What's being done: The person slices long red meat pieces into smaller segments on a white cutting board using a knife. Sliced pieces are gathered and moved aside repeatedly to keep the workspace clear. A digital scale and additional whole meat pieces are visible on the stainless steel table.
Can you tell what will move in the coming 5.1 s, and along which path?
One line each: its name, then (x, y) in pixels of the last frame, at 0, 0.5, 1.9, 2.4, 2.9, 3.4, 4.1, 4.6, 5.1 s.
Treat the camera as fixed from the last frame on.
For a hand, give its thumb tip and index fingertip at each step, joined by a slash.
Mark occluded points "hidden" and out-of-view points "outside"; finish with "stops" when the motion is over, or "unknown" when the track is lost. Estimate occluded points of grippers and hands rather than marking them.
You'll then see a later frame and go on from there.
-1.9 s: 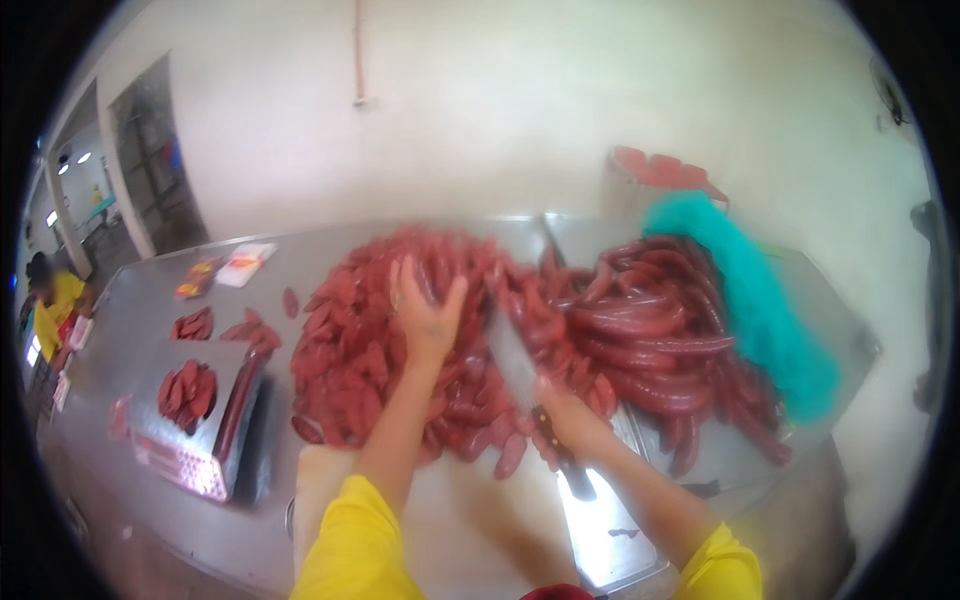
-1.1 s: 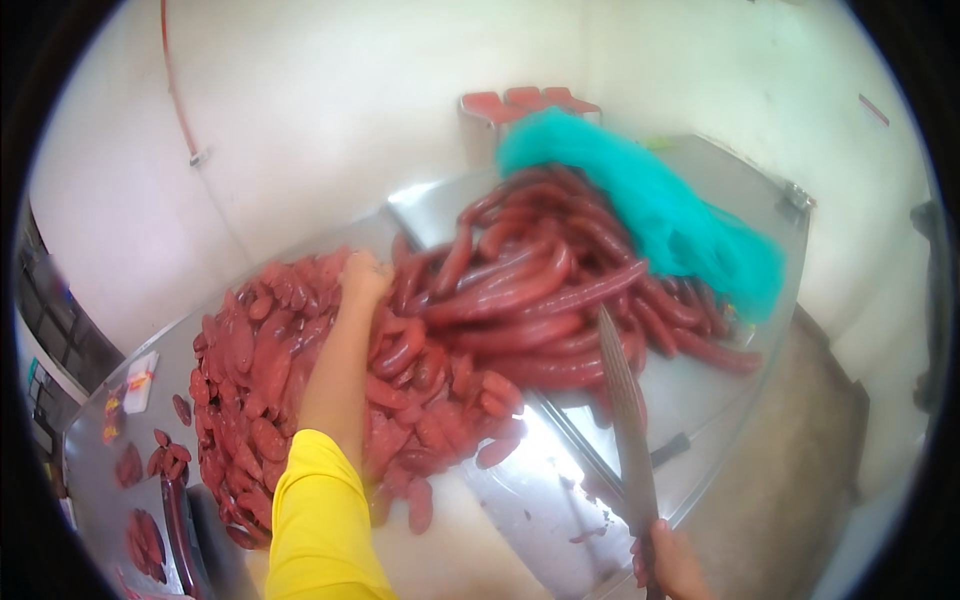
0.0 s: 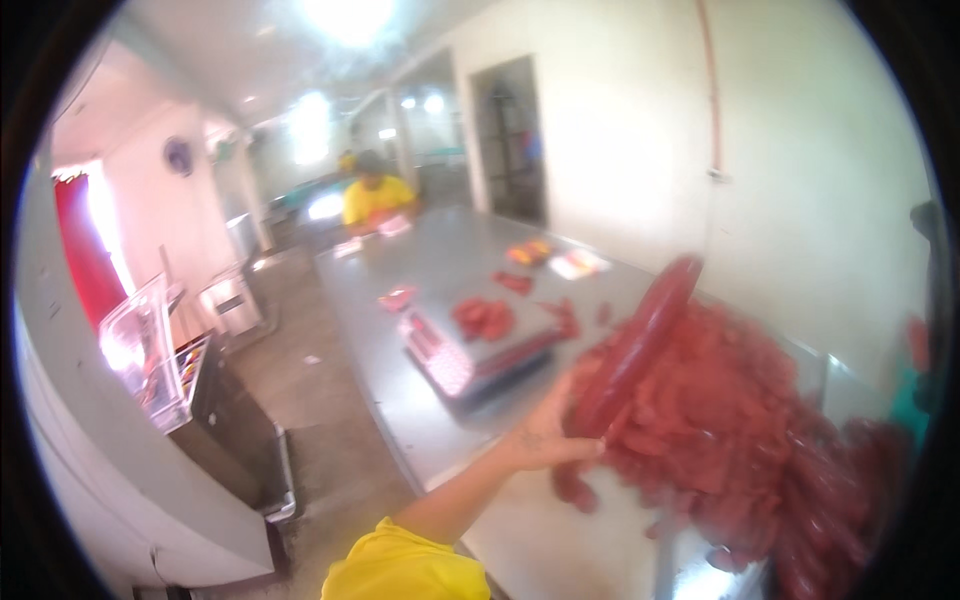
large kitchen knife: (728, 550) (646, 483) (562, 551) (560, 583) outside (551, 580) (544, 585) (526, 520) (533, 552)
long red sausage: (630, 357) (516, 457) (528, 537) (520, 529) (513, 524) (507, 521) (502, 513) (501, 507) (498, 502)
left hand: (602, 443)/(596, 374) (507, 477)/(507, 452) (551, 582)/(554, 570) (547, 581)/(551, 570) (535, 574)/(541, 557) (530, 568)/(534, 552) (518, 555)/(522, 548) (517, 542)/(517, 537) (511, 538)/(515, 530)
right hand: outside (661, 549)/(669, 555) outside outside outside outside outside (546, 577)/outside (540, 577)/outside

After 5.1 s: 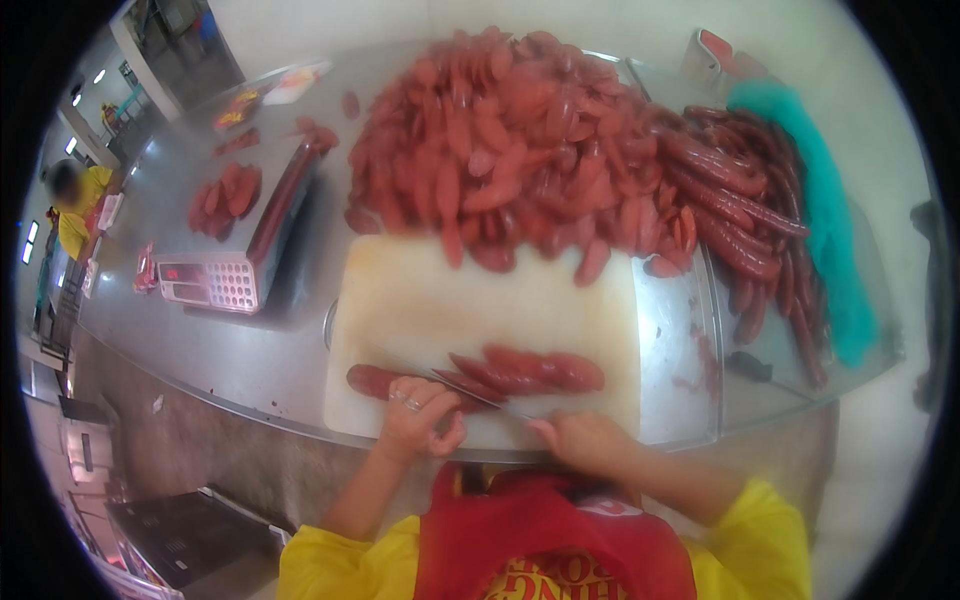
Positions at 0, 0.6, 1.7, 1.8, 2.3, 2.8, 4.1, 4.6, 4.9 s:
large kitchen knife: (492, 403) (471, 401) (474, 428) (468, 424) (466, 431) (416, 397) (615, 435) (602, 288) (660, 143)
long red sausage: (408, 388) (402, 385) (381, 389) (380, 387) (380, 386) (373, 385) hidden hidden hidden
bunch of red sausage slices: (528, 372) (528, 372) (528, 372) (528, 372) (528, 372) (528, 372) (511, 369) (532, 211) (576, 90)
left hand: (459, 411)/(456, 402) (447, 412)/(439, 404) (412, 406)/(404, 393) (412, 406)/(402, 392) (394, 407)/(388, 393) (381, 399)/(372, 385) (503, 344)/(452, 317) (545, 196)/(486, 144) (575, 117)/(529, 70)
right hand: (529, 425)/(560, 436) (528, 436)/(563, 446) (565, 492)/(599, 494) (546, 483)/(583, 489) (548, 488)/(583, 495) (466, 443)/(501, 445) (654, 442)/(654, 485) (620, 275)/(622, 341) (698, 186)/(685, 236)

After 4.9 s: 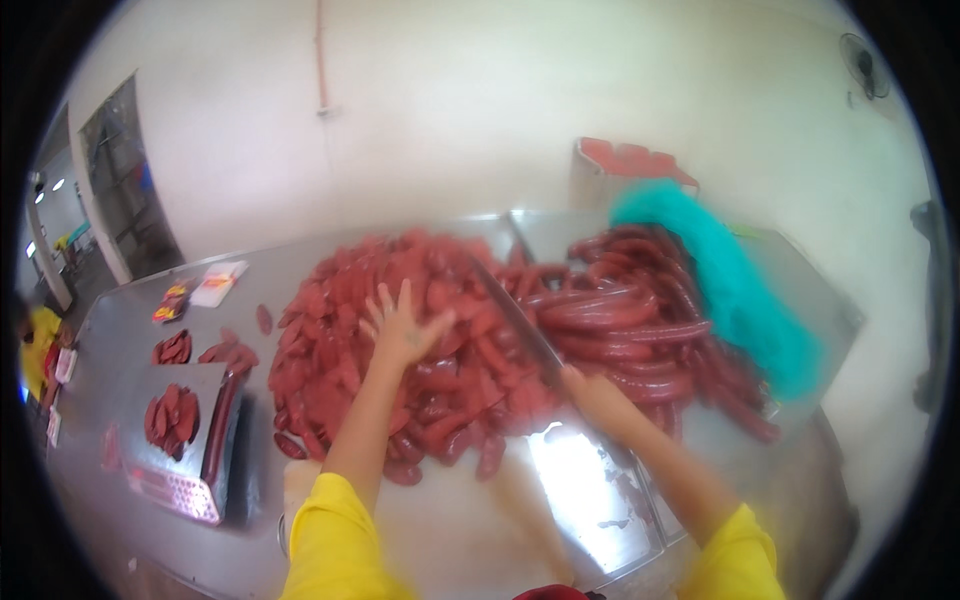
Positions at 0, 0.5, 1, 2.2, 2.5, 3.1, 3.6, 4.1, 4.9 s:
large kitchen knife: (525, 333) (654, 407) (726, 369) (591, 454) (553, 555) (529, 558) (534, 566) (478, 558) (533, 573)
long red sausage: hidden (547, 270) (546, 268) (438, 566) (440, 567) (435, 568) (432, 569) (423, 571) (406, 573)
left hand: (449, 322)/(402, 281) (458, 302)/(420, 270) (522, 280)/(512, 265) (454, 587)/(428, 564) (462, 573)/(455, 558) (485, 573)/(479, 567) (484, 573)/(478, 569) (472, 572)/(464, 569) (461, 579)/(452, 574)
right hand: (566, 365)/(569, 408) (687, 471)/(665, 508) (746, 434)/(730, 465) (644, 535)/(626, 565) (585, 563)/(600, 568) (613, 548)/(640, 539) (618, 561)/(648, 553) (551, 565)/(576, 565) (617, 579)/(646, 568)

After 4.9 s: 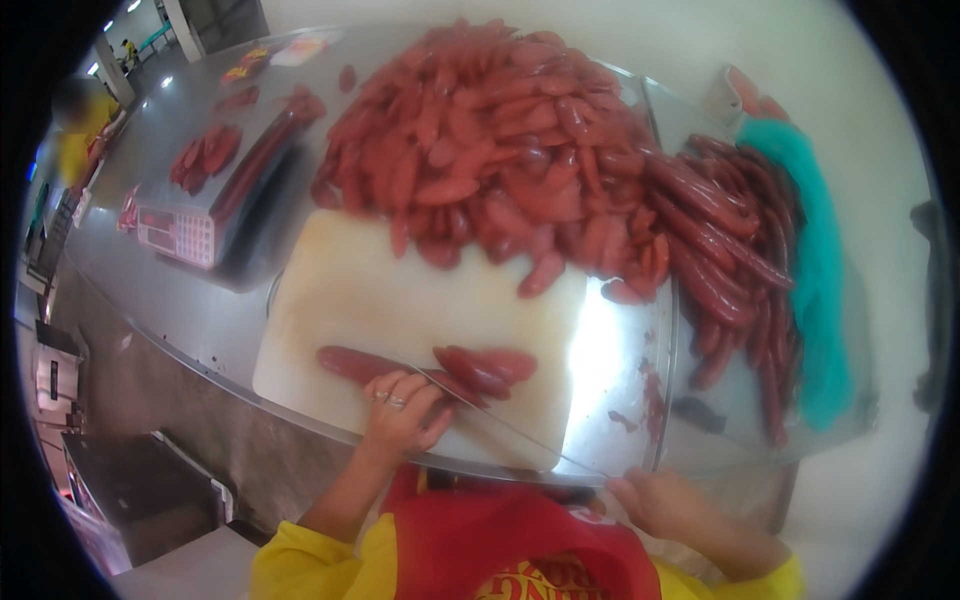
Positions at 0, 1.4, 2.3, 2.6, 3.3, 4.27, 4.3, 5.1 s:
large kitchen knife: (522, 435) (457, 427) (356, 357) (413, 422) (404, 419) (566, 437) (558, 441) (623, 166)
long red sausage: (390, 375) (367, 374) (353, 369) (350, 368) (344, 372) hidden hidden hidden
bunch of red sausage slices: (483, 371) (483, 371) (483, 371) (483, 371) (483, 371) (459, 373) (457, 373) (538, 91)
left hand: (444, 407)/(438, 395) (397, 404)/(393, 388) (373, 396)/(368, 384) (359, 392)/(353, 377) (348, 389)/(341, 373) (437, 350)/(416, 318) (434, 355)/(403, 321) (529, 80)/(484, 46)
right hand: (603, 488)/(629, 493) (534, 485)/(566, 497) (403, 403)/(435, 423) (488, 491)/(524, 501) (479, 490)/(517, 504) (610, 466)/(602, 512) (605, 466)/(599, 511) (645, 214)/(617, 273)

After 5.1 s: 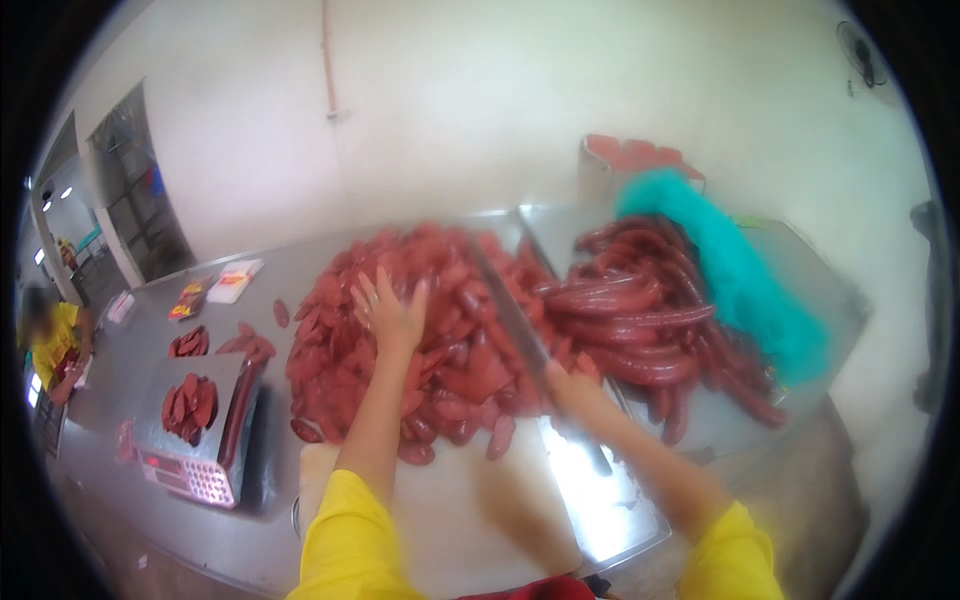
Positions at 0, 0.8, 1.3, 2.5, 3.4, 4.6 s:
large kitchen knife: (519, 333) (715, 324) (713, 348) (638, 392) (545, 562) (487, 550)
long red sausage: hidden (538, 259) (529, 258) (484, 519) (433, 547) (415, 544)
left hand: (425, 288)/(381, 269) (512, 250)/(505, 254) (531, 277)/(523, 275) (467, 538)/(463, 510) (491, 565)/(485, 562) (469, 568)/(462, 560)
right hand: (550, 362)/(551, 412) (749, 382)/(734, 415) (748, 403)/(733, 433) (677, 495)/(660, 524) (637, 573)/(663, 572) (574, 573)/(594, 578)

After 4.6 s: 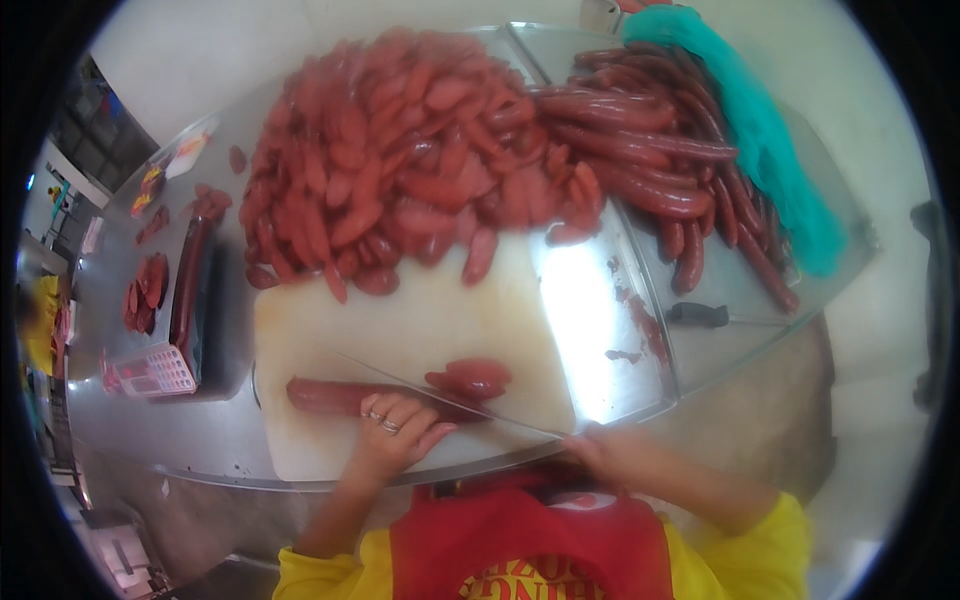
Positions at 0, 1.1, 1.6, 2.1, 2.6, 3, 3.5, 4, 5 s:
large kitchen knife: (465, 405) (401, 383) (478, 446) (437, 427) (357, 381) (445, 439) (414, 431) (329, 388) (415, 426)
long red sausage: (381, 400) (364, 403) (362, 406) (350, 404) (345, 401) (339, 402) (328, 401) (321, 401) (357, 421)
left hand: (446, 428)/(435, 419) (442, 427)/(428, 415) (417, 431)/(401, 419) (400, 428)/(384, 421) (396, 427)/(382, 420) (383, 428)/(369, 420) (363, 427)/(350, 421) (350, 421)/(331, 401) (388, 435)/(370, 426)
right hand: (567, 442)/(587, 449) (474, 431)/(508, 446) (574, 506)/(604, 504) (533, 483)/(565, 478) (430, 426)/(465, 432) (534, 498)/(568, 497) (510, 484)/(547, 489) (379, 426)/(419, 432) (483, 463)/(521, 465)

